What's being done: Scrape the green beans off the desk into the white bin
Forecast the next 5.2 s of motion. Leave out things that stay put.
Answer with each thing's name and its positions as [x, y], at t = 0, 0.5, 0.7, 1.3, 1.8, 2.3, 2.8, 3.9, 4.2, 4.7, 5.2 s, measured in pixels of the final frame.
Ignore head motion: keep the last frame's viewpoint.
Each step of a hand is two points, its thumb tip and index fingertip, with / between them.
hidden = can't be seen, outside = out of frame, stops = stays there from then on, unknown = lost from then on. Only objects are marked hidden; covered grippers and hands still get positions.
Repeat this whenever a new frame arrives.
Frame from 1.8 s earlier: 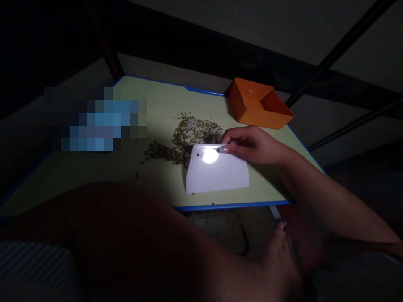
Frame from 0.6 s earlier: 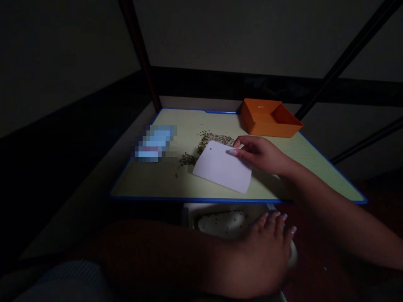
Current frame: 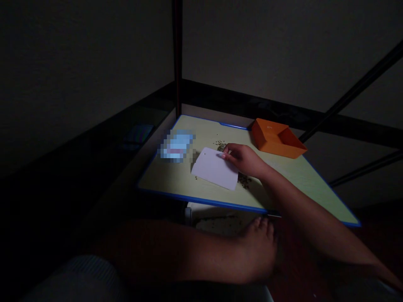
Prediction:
white plastic scraper: [216, 168] [211, 170] [212, 172] [216, 178] [226, 182] [291, 142] [271, 149] [263, 154] [265, 158] [269, 164] [274, 160]
left hand: [289, 274]/[274, 232] [285, 275]/[274, 229] [282, 268]/[271, 226] [278, 261]/[271, 225] [284, 265]/[276, 228] [288, 248]/[289, 234] [301, 248]/[308, 238] [294, 249]/[305, 231] [302, 250]/[304, 234] [307, 249]/[313, 249] [309, 248]/[317, 245]
right hand: [221, 156]/[224, 159] [216, 159]/[219, 160] [215, 160]/[219, 162] [219, 164]/[223, 166] [229, 167]/[232, 169] [308, 136]/[310, 140] [281, 141]/[283, 145] [268, 144]/[268, 148] [270, 147]/[269, 152] [273, 153]/[275, 158] [281, 148]/[283, 154]

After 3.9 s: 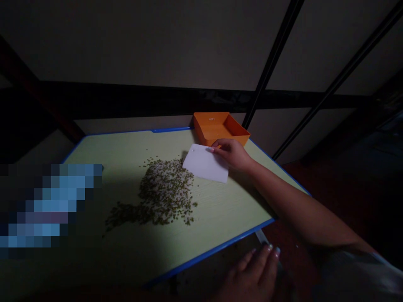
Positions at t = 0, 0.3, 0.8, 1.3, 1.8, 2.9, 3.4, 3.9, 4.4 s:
white plastic scraper: [207, 163] [210, 168] [216, 176] [219, 169] [216, 174] [225, 172] [227, 162] [235, 170] [230, 178]
left hand: [272, 286]/[275, 251] [280, 287]/[276, 251] [285, 295]/[290, 274] [287, 295]/[292, 271] [286, 297]/[292, 271] [288, 298]/[288, 274] [284, 301]/[296, 284] [286, 297]/[300, 276] outside/[302, 293]
right hand: [208, 150]/[212, 153] [210, 154]/[214, 157] [216, 161]/[221, 165] [221, 154]/[227, 157] [217, 159]/[224, 162] [226, 159]/[232, 160] [234, 149]/[238, 152] [237, 154]/[240, 157] [229, 164]/[234, 166]

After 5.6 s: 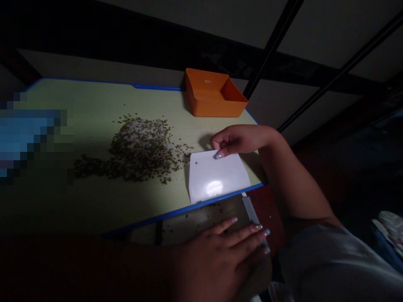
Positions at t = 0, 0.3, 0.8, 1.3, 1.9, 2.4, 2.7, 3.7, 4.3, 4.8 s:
white plastic scraper: [218, 175] [219, 174] [215, 133] [219, 139] [224, 144] [222, 147] [223, 142] [212, 149] [210, 169] [193, 179]
right hand: [218, 160]/[226, 156] [219, 158]/[227, 155] [219, 118]/[226, 121] [220, 123]/[228, 128] [225, 129]/[228, 131] [223, 132]/[227, 133] [226, 129]/[229, 129] [215, 135]/[220, 136] [212, 154]/[223, 150] [194, 165]/[207, 158]

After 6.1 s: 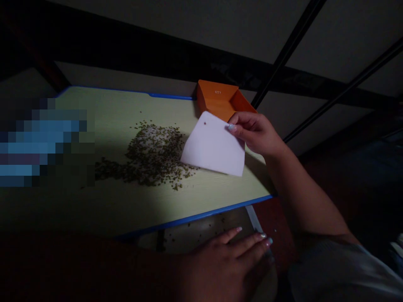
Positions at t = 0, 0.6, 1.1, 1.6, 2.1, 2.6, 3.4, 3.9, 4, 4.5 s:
white plastic scraper: [215, 145] [224, 140] [216, 145] [218, 151] [220, 154] [220, 162] [226, 150] [224, 149] [224, 149] [223, 153]
left hand: [259, 282]/[269, 263] [254, 279]/[266, 261] [252, 274]/[264, 259] [251, 274]/[267, 259] [253, 280]/[269, 260] [250, 276]/[267, 259] [260, 281]/[271, 260] stops
right hand: [224, 133]/[229, 138] [229, 128]/[235, 129] [221, 131]/[226, 135] [221, 136]/[226, 140] [225, 137]/[229, 140] [223, 146]/[229, 147] [230, 135]/[234, 138] stops

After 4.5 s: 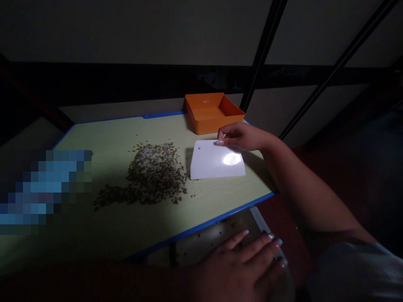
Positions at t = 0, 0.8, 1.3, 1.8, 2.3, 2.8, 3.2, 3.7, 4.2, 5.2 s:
white plastic scraper: [217, 160] [220, 153] [221, 153] [221, 156] [222, 157] [226, 160] [231, 163] [234, 168] [236, 174] [236, 188]
right hand: [217, 144]/[223, 146] [222, 139]/[227, 141] [222, 138]/[227, 140] [220, 142]/[226, 143] [221, 142]/[227, 144] [226, 146]/[231, 146] [232, 149]/[236, 150] [234, 153]/[239, 152] [234, 159]/[240, 156] [233, 172]/[242, 165]

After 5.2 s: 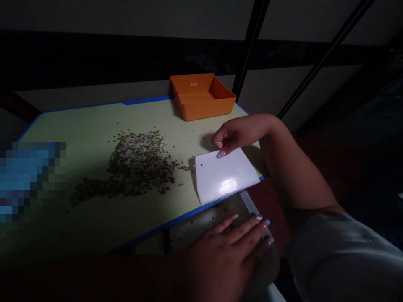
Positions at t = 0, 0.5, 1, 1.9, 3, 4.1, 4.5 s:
white plastic scraper: [225, 175] [223, 171] [219, 154] [218, 140] [219, 147] [214, 146] [215, 146]
left hand: [259, 260]/[272, 243] [261, 260]/[271, 244] [258, 268]/[272, 244] [256, 267]/[268, 241] [254, 264]/[269, 242] [256, 269]/[268, 243] [257, 270]/[270, 243]
right hand: [222, 159]/[231, 151] [220, 155]/[230, 147] [219, 141]/[229, 137] [220, 125]/[224, 127] [218, 131]/[224, 132] [215, 131]/[223, 132] [215, 132]/[223, 132]

